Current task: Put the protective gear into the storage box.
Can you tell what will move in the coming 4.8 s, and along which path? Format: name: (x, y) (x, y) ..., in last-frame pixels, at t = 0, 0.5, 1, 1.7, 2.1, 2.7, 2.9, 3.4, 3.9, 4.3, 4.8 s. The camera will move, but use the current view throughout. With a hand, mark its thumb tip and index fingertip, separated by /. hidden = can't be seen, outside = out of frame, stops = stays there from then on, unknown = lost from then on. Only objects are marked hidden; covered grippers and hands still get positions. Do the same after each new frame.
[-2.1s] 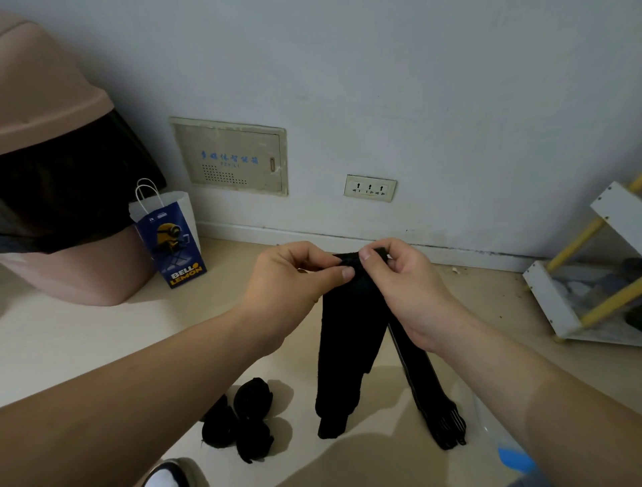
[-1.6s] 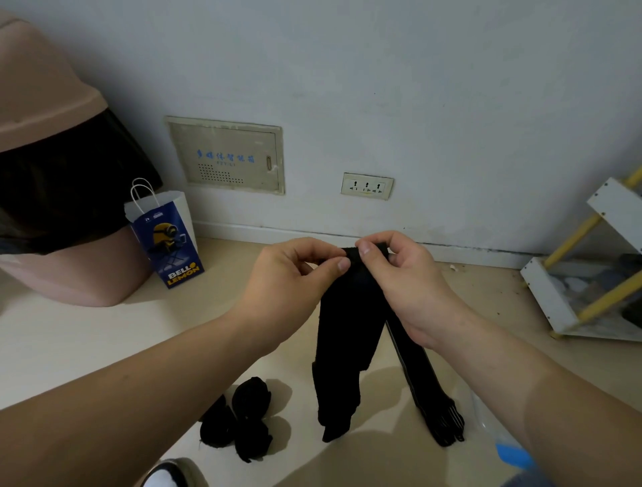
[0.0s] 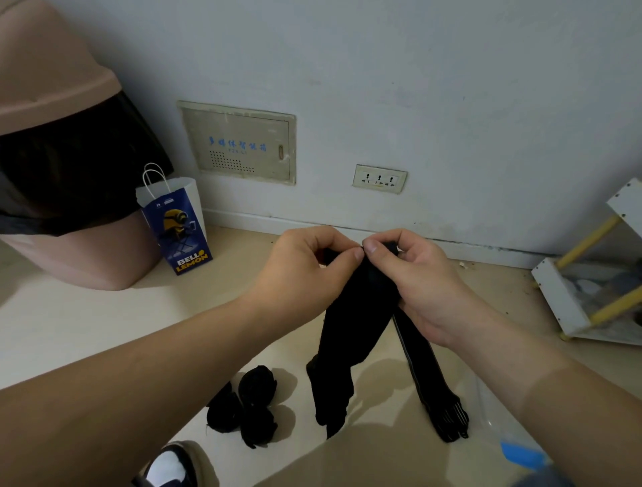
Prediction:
black wrist wrap with white logo: (353, 321) (346, 323) (342, 327) (360, 325) (341, 329) (357, 318) (349, 324) (328, 324) (359, 320) (348, 321) (366, 328)
left hand: (354, 256)/(359, 260) (348, 256)/(353, 254) (349, 266)/(366, 249) (357, 243)/(370, 272) (352, 251)/(364, 240) (350, 251)/(359, 251) (346, 253)/(354, 258) (349, 249)/(348, 255) (356, 242)/(362, 265) (370, 247)/(368, 262) (366, 233)/(368, 250)
right hand: (365, 244)/(363, 246) (361, 256)/(360, 246) (364, 264)/(360, 255) (371, 264)/(364, 259) (365, 262)/(361, 239) (370, 263)/(370, 251) (361, 270)/(362, 251) (360, 258)/(358, 251) (377, 255)/(364, 236) (368, 232)/(360, 253) (378, 216)/(363, 251)

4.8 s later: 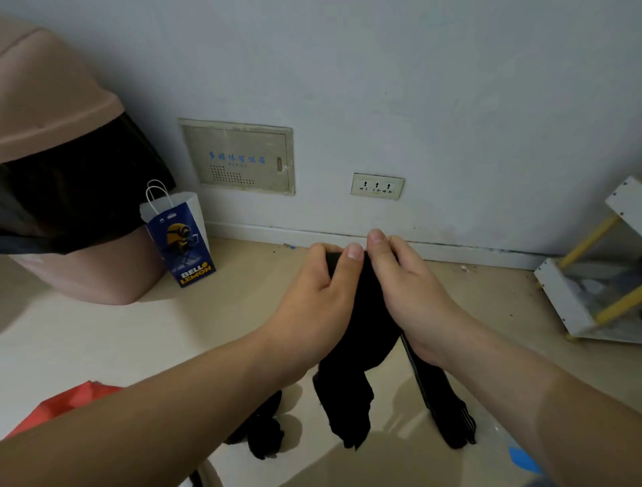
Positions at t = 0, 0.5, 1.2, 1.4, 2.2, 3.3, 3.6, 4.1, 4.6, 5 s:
black wrist wrap with white logo: (361, 336) (342, 331) (349, 326) (353, 322) (357, 317) (342, 311) (338, 324) (368, 341) (356, 323) (378, 333)
left hand: (357, 244)/(361, 260) (345, 245)/(353, 242) (351, 261)/(353, 245) (350, 247)/(365, 258) (349, 245)/(355, 258) (343, 234)/(354, 253) (362, 267)/(361, 239) (345, 248)/(359, 258) (357, 254)/(345, 237) (355, 245)/(357, 240)
right hand: (369, 227)/(357, 261) (357, 258)/(351, 247) (359, 249)/(354, 246) (356, 260)/(356, 244) (354, 270)/(357, 244) (343, 269)/(348, 247) (360, 224)/(339, 261) (347, 258)/(355, 250) (366, 226)/(328, 259) (357, 269)/(359, 238)

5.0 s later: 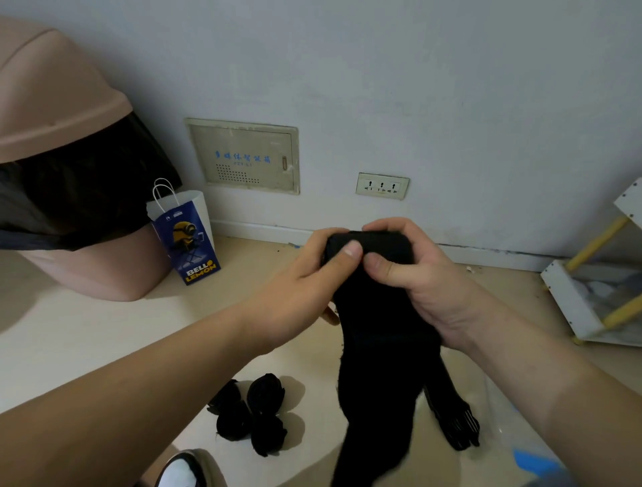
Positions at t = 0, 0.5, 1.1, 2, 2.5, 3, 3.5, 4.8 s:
black wrist wrap with white logo: (381, 331) (368, 317) (362, 324) (351, 285) (349, 268) (357, 266) (360, 252) (354, 333)
left hand: (359, 243)/(361, 239) (356, 239)/(346, 260) (358, 274)/(354, 239) (343, 270)/(340, 229) (351, 253)/(338, 234) (355, 291)/(351, 227) (363, 280)/(348, 217) (386, 383)/(344, 322)
right hand: (361, 267)/(363, 236) (361, 228)/(348, 250) (365, 243)/(342, 253) (358, 252)/(344, 248) (360, 241)/(341, 240) (358, 250)/(336, 259) (363, 238)/(337, 242) (350, 375)/(346, 320)

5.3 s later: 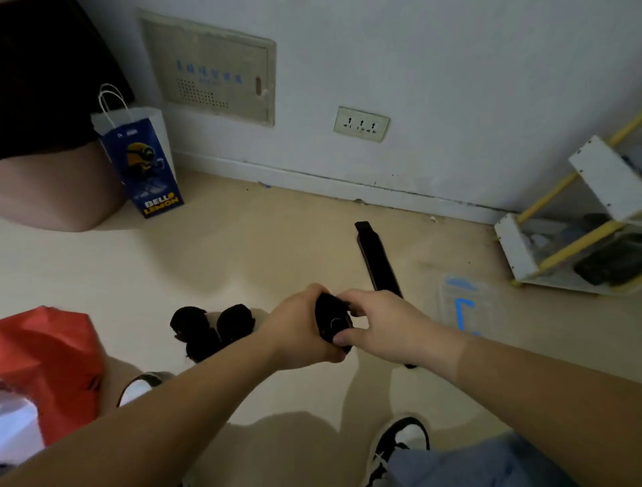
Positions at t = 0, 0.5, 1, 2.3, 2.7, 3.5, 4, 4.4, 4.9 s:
black wrist wrap with white logo: (333, 318) (282, 335) (284, 335) (279, 337) stops
black wrist wrap with grey stripes: (383, 279) (383, 279) (385, 280) (367, 289) (355, 286) (322, 200) (311, 181) (304, 206) (308, 187)
left hand: (346, 352)/(332, 304) (288, 349)/(273, 332) (286, 344)/(276, 319) (355, 329)/(352, 329) (347, 287)/(350, 299) (285, 124)/(322, 117) (272, 131)/(297, 122) (267, 127)/(281, 128) (271, 140)/(285, 138)
right hand: (333, 337)/(330, 303) (301, 331)/(309, 324) (376, 324)/(385, 322) (351, 320)/(350, 325) (347, 274)/(348, 278) (338, 153)/(313, 144) (336, 113)/(335, 111) (318, 128)/(310, 120) (315, 124)/(311, 139)

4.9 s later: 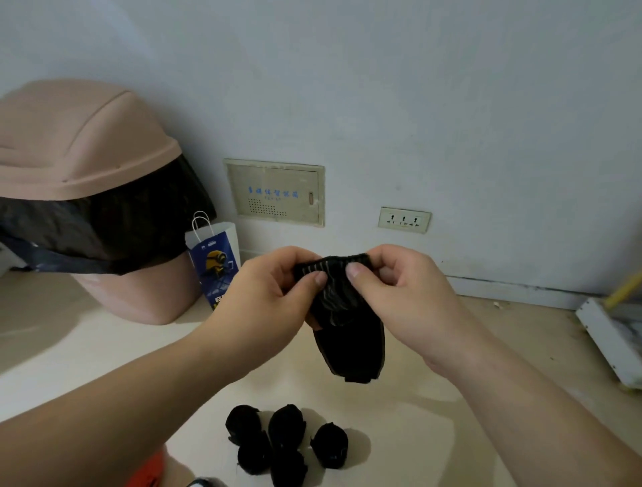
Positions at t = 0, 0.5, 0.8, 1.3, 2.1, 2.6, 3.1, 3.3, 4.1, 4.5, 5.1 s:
black wrist wrap with grey stripes: (346, 319) (330, 360) (337, 355) (348, 347) (336, 342) (325, 344) (322, 334) (332, 346) (330, 336) (325, 333) (332, 323)
left hand: (315, 279)/(326, 276) (305, 269)/(320, 270) (315, 276)/(330, 271) (313, 256)/(324, 301) (319, 278)/(333, 280) (315, 268)/(343, 286) (314, 258)/(316, 271) (321, 264)/(323, 275) (326, 271)/(328, 262) (316, 259)/(328, 267) (326, 266)/(331, 258)
right hand: (351, 263)/(347, 276) (350, 254)/(332, 265) (340, 279)/(337, 267) (347, 274)/(335, 267) (348, 280)/(330, 274) (352, 276)/(325, 264) (337, 258)/(313, 280) (340, 271)/(327, 272) (338, 270)/(328, 260) (327, 283)/(326, 253) (332, 269)/(335, 263)

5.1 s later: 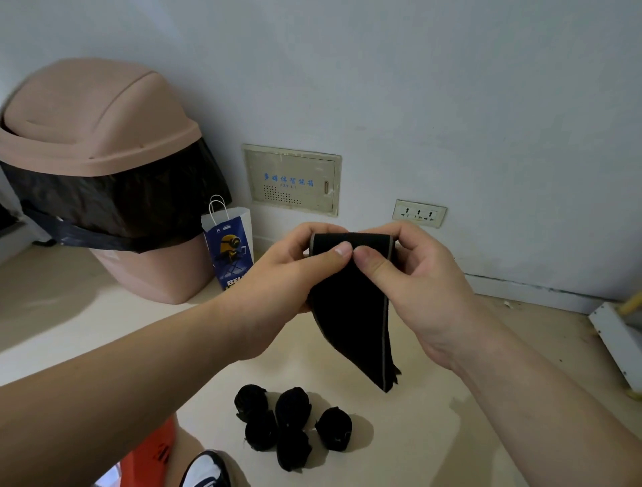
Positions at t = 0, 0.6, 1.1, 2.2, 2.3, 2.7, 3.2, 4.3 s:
black wrist wrap with grey stripes: (352, 303) (350, 303) (345, 311) (348, 291) (351, 285) (352, 279) (346, 281) (335, 262)
left hand: (348, 248)/(353, 242) (345, 242)/(347, 232) (343, 233)/(346, 244) (344, 233)/(347, 234) (350, 246)/(348, 228) (342, 233)/(354, 245) (349, 261)/(339, 233) (339, 264)/(328, 251)
right hand: (354, 252)/(358, 246) (362, 236)/(344, 251) (350, 275)/(351, 229) (354, 234)/(339, 236) (355, 230)/(332, 255) (349, 258)/(350, 239) (355, 242)/(334, 265) (345, 278)/(333, 265)

